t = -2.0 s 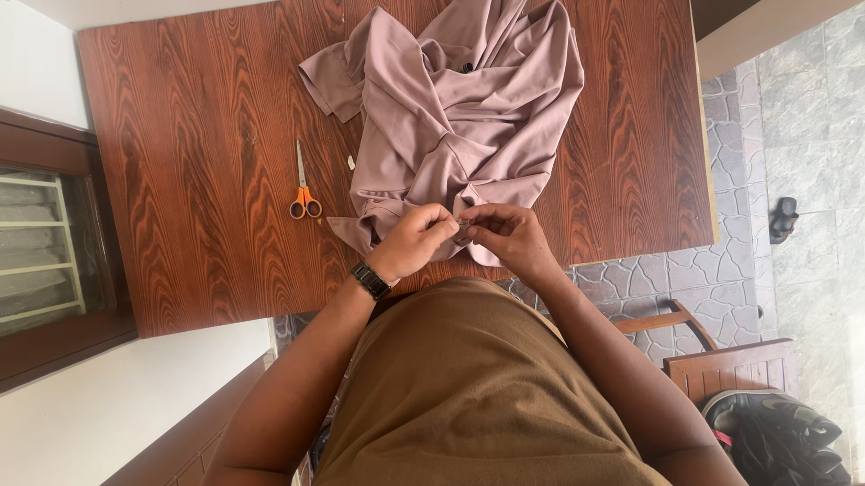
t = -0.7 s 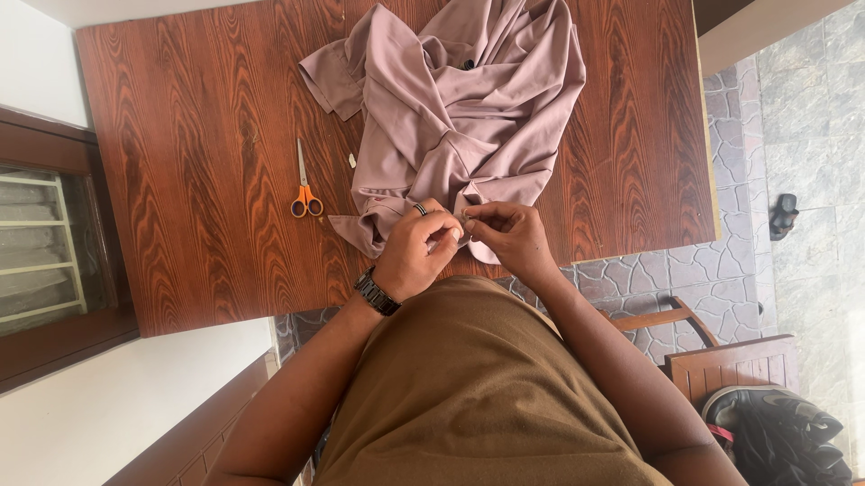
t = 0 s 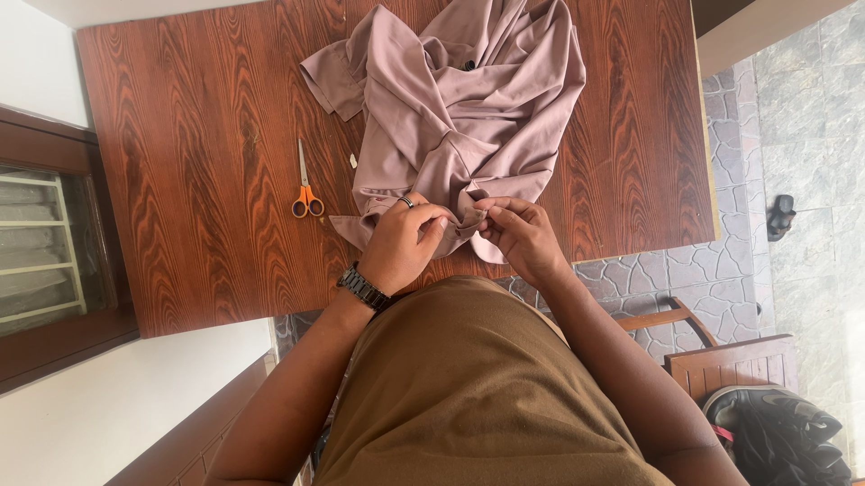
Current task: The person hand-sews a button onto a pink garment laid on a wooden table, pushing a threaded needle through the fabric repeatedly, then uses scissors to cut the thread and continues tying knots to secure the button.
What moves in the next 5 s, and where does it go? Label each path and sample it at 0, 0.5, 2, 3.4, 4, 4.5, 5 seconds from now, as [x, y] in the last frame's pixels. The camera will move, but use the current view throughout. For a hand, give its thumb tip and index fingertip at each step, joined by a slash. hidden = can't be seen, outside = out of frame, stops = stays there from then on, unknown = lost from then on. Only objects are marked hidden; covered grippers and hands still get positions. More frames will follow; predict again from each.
sewing needle with white thread: [453, 220] hidden hidden hidden hidden [471, 229] [470, 232]
left hand: [444, 221]/[449, 217] [468, 220]/[463, 215] [468, 233]/[463, 224] [463, 238]/[460, 240] [451, 242]/[456, 244] [464, 238]/[459, 236] [461, 237]/[464, 233]
right hand: [496, 209]/[481, 205] [476, 227]/[474, 210] [482, 214]/[472, 217] [481, 214]/[474, 219] [491, 207]/[481, 211] [495, 201]/[485, 200] [491, 208]/[484, 204]

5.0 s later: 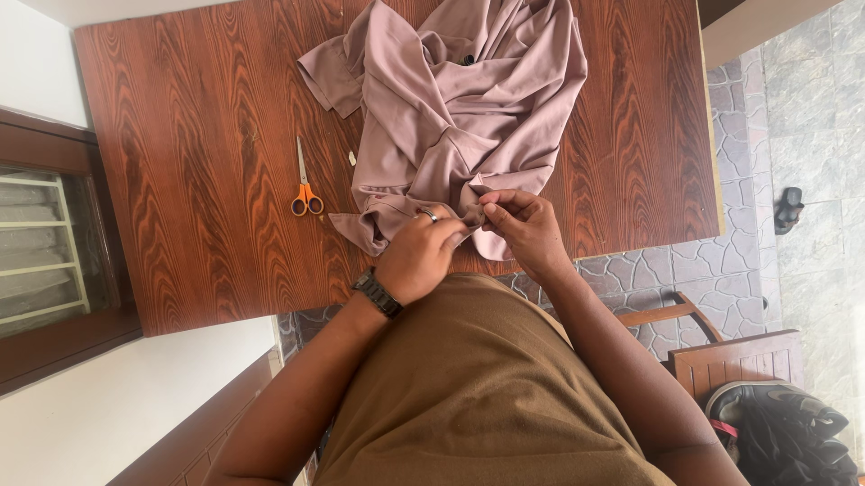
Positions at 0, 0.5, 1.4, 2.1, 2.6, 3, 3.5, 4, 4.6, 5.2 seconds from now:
sewing needle with white thread: [469, 229] [443, 212] [469, 223] stops
left hand: [460, 234]/[463, 231] [438, 210]/[435, 205] [461, 224]/[464, 218] stops

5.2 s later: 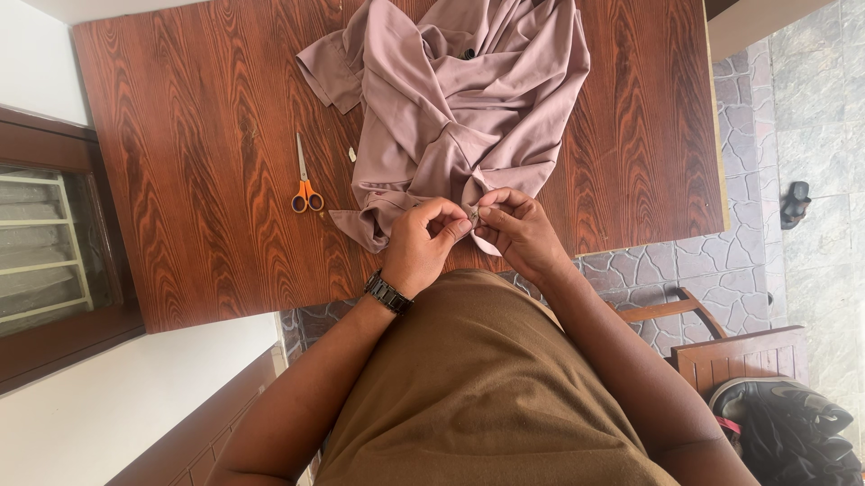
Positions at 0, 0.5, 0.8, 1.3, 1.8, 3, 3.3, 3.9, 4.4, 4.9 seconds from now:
sewing needle with white thread: [472, 220] [475, 220] [473, 221] [471, 218] [458, 212] [446, 214] [420, 200] [354, 146] [228, 94] [289, 117]
left hand: [468, 222]/[463, 220] [469, 225]/[467, 217] [470, 225]/[466, 217] [469, 224]/[464, 217] [453, 216]/[461, 207] [432, 212]/[450, 194] [409, 204]/[421, 191] [352, 135]/[354, 133] [211, 84]/[206, 89] [278, 100]/[281, 99]

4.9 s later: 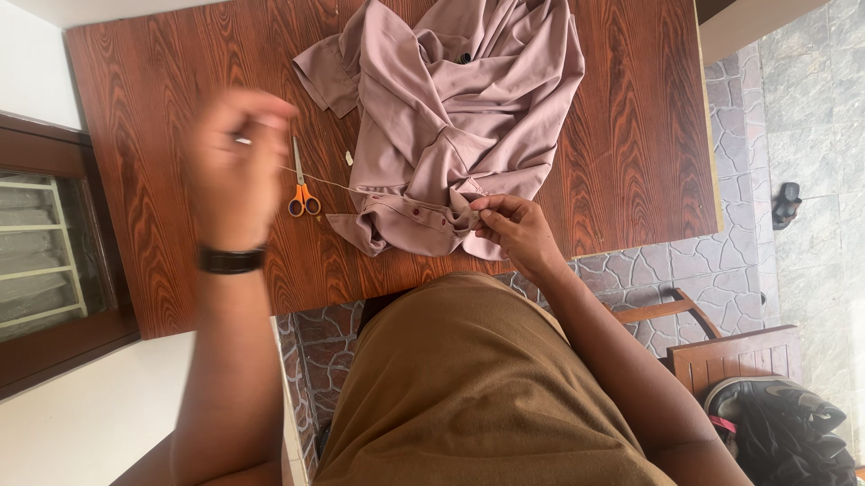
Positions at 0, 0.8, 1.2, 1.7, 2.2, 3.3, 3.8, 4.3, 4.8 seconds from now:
sewing needle with white thread: [286, 121] [458, 218] [462, 222] [466, 222] [464, 228] [457, 234] [456, 234] [437, 204] [466, 217]
left hand: [275, 105]/[279, 104] [454, 221]/[450, 221] [457, 224]/[455, 218] [462, 229]/[457, 225] [457, 229]/[453, 226] [448, 226]/[441, 225] [448, 234]/[441, 230] [430, 202]/[437, 197] [462, 220]/[460, 214]
right hand: [485, 209]/[473, 207] [483, 214]/[473, 210] [480, 213]/[469, 209] [477, 214]/[471, 210] [485, 209]/[478, 206] [472, 222]/[473, 220] [480, 215]/[479, 206] stops

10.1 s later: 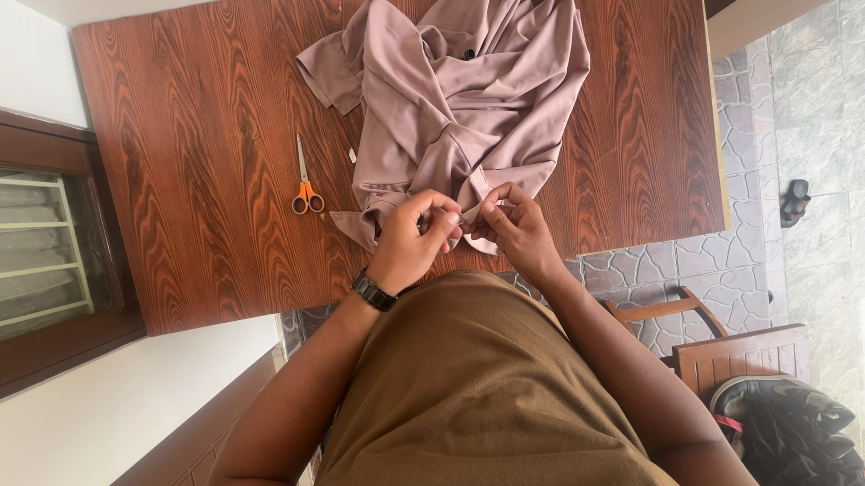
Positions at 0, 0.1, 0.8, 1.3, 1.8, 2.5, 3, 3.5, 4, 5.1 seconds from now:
sewing needle with white thread: [461, 216] [452, 211] [463, 214] [446, 210] [392, 190] [288, 119] [186, 93] [464, 215] [466, 214] [452, 209]
left hand: [454, 216]/[457, 212] [444, 212]/[455, 206] [463, 219]/[464, 204] [442, 211]/[449, 194] [378, 185]/[386, 183] [277, 118]/[271, 114] [182, 88]/[167, 81] [463, 224]/[461, 209] [459, 221]/[456, 217] [441, 217]/[451, 206]
right hand: [487, 203]/[482, 207] [488, 202]/[484, 204] [471, 226]/[464, 212] [478, 220]/[473, 214] [481, 215]/[477, 212] [483, 215]/[479, 210] [483, 215]/[479, 210] [485, 212]/[476, 207] [478, 217]/[475, 210] [488, 207]/[475, 204]

